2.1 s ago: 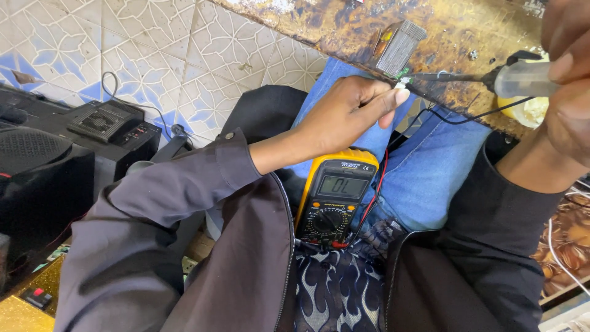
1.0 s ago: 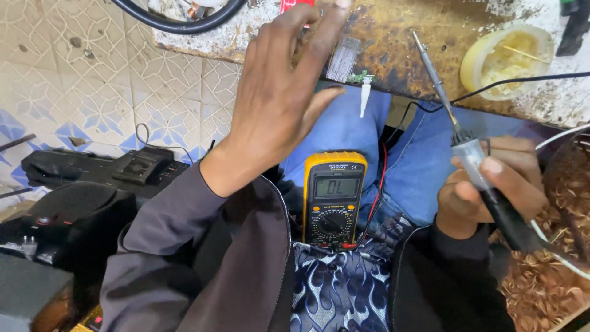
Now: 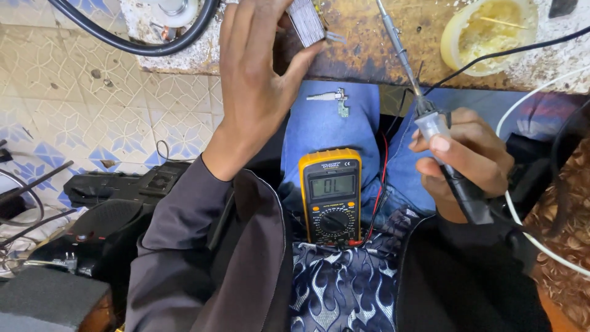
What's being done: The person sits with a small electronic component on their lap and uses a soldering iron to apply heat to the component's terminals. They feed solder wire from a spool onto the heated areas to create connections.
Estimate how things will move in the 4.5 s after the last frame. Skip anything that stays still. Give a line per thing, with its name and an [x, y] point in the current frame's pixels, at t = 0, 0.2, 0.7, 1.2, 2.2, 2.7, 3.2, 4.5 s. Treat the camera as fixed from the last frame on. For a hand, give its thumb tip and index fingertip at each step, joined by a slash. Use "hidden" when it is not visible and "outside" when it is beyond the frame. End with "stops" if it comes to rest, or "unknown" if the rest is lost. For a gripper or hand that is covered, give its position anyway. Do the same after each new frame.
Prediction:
soldering iron: [431, 124] [440, 124] [446, 129] [471, 137] [468, 168] [468, 166] [464, 171] [466, 172]
small green circuit board with white plug: [337, 98] [337, 98] [338, 101] [369, 92] [357, 64] [357, 54] [354, 60] [351, 51]
small gray laminated transformer: [306, 20] [297, 11] stops
left hand: [328, 38]/outside [323, 42]/[284, 2] [294, 120]/[317, 108] [332, 81]/[344, 83] [333, 66]/[354, 50] [329, 72]/[340, 57] [341, 75]/[338, 64] [339, 78]/[340, 59]
right hand: [422, 168]/[436, 143] [430, 166]/[444, 144] [432, 174]/[450, 151] [452, 182]/[476, 157] [489, 209]/[487, 185] [487, 202]/[481, 186] [482, 208]/[474, 194] [483, 206]/[470, 191]

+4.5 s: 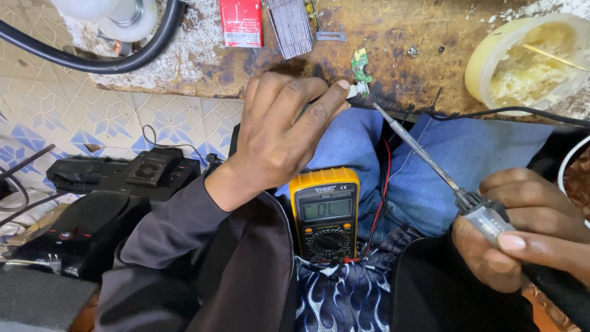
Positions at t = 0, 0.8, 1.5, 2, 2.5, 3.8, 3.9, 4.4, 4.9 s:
soldering iron: [481, 214] [460, 201] [484, 210] [481, 209] [465, 202] [456, 205] [451, 204] stops
small green circuit board with white plug: [360, 83] [356, 82] [354, 87] [354, 94] stops
left hand: [343, 104]/[345, 84] [343, 105]/[343, 90] [315, 88]/[335, 80] [327, 92]/[346, 77] stops
right hand: [500, 262]/[484, 232] [460, 229]/[470, 213] [495, 248]/[474, 227] [490, 245]/[491, 236] [474, 232]/[473, 229] [456, 234]/[463, 232] [453, 234]/[461, 227] [450, 235]/[458, 220] [452, 229]/[457, 221]

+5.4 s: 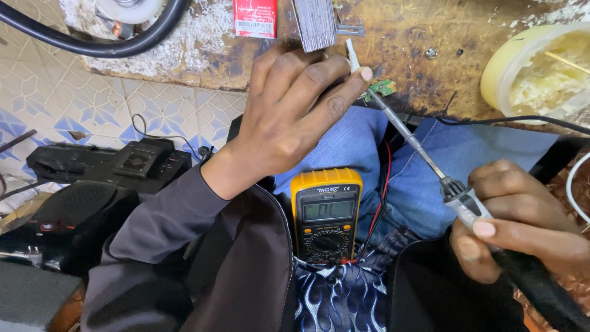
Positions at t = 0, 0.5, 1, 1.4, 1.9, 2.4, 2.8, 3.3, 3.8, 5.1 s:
soldering iron: [465, 203] [466, 200] [471, 199] [475, 197] [477, 196] [481, 200] [481, 205] [490, 214] [507, 211] [493, 224]
white solder wire spool: [128, 6] [128, 6] [128, 6] [128, 6] [128, 6] [128, 6] [128, 6] [128, 6] [151, 16] [260, 76]
left hand: [346, 88]/[365, 73] [345, 86]/[364, 72] [346, 85]/[364, 74] [347, 87]/[363, 71] [346, 86]/[364, 72] [347, 84]/[364, 72] [343, 84]/[363, 75] [173, 12]/outside [191, 16]/outside [276, 78]/[248, 27]
right hand: [460, 229]/[467, 222] [463, 233]/[468, 219] [478, 227]/[474, 220] [494, 237]/[488, 213] [496, 238]/[494, 212] [505, 241]/[503, 216] [502, 250]/[493, 225] [524, 272]/[501, 227] [546, 272]/[502, 226] [528, 292]/[471, 226]

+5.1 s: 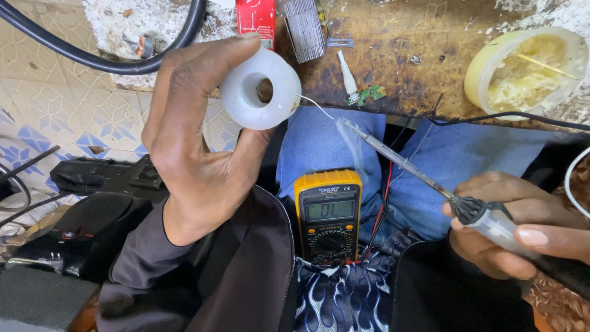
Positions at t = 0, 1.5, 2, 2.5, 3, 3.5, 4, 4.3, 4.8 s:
soldering iron: [487, 219] [471, 193] [471, 190] [471, 191] [480, 186] [483, 181] [477, 186] [471, 187] [470, 190]
white solder wire spool: [262, 88] [225, 65] stops
left hand: [275, 88]/[250, 48] [327, 114]/[342, 91] [324, 113]/[348, 89] stops
right hand: [519, 281]/[468, 223] [496, 226]/[487, 205] [496, 227]/[499, 202] [498, 226]/[495, 202] [513, 222]/[507, 197] [512, 204]/[506, 191] [508, 222]/[512, 196] [498, 223]/[508, 205] [497, 228]/[500, 198]

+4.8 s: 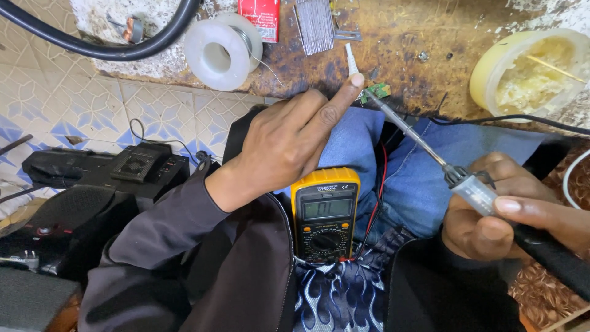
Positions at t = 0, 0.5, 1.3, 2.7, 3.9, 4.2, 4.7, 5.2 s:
soldering iron: [469, 189] [475, 196] [472, 190] [483, 201] [466, 184] [463, 181] [463, 180] [470, 184]
small green circuit board with white plug: [364, 91] [364, 92] [364, 91] [362, 93] [352, 77] stops
left hand: [326, 107]/[353, 83] [323, 108]/[353, 84] [325, 107]/[352, 81] [311, 96]/[352, 67] [358, 110]/[358, 91] stops
right hand: [496, 228]/[497, 198] [509, 232]/[508, 209] [500, 226]/[496, 203] [514, 247]/[497, 209] [481, 221]/[500, 199] [483, 220]/[497, 196] [479, 220]/[500, 197] [489, 226]/[504, 199]

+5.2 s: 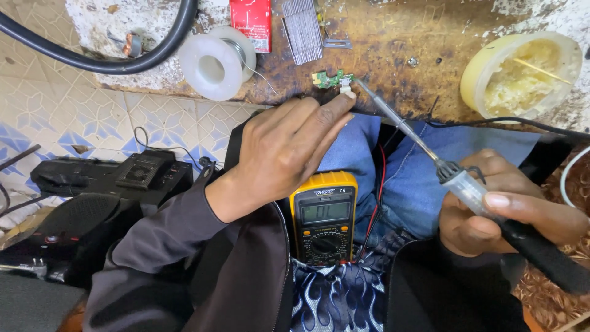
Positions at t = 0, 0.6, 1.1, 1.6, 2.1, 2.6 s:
soldering iron: [462, 184] [505, 194] [482, 160] [493, 189] [495, 203] [512, 193]
small green circuit board with white plug: [342, 82] [336, 75] [334, 76] [347, 90] [350, 93] [352, 93]
left hand: [348, 114]/[348, 95] [340, 128]/[347, 148] [345, 105]/[370, 123] [345, 121]/[364, 141] [345, 117]/[336, 154] [349, 112]/[321, 151]
right hand: [480, 225]/[496, 199] [556, 213]/[552, 194] [483, 175]/[509, 158] [532, 224]/[513, 191] [535, 281]/[504, 202] [558, 263]/[518, 203]

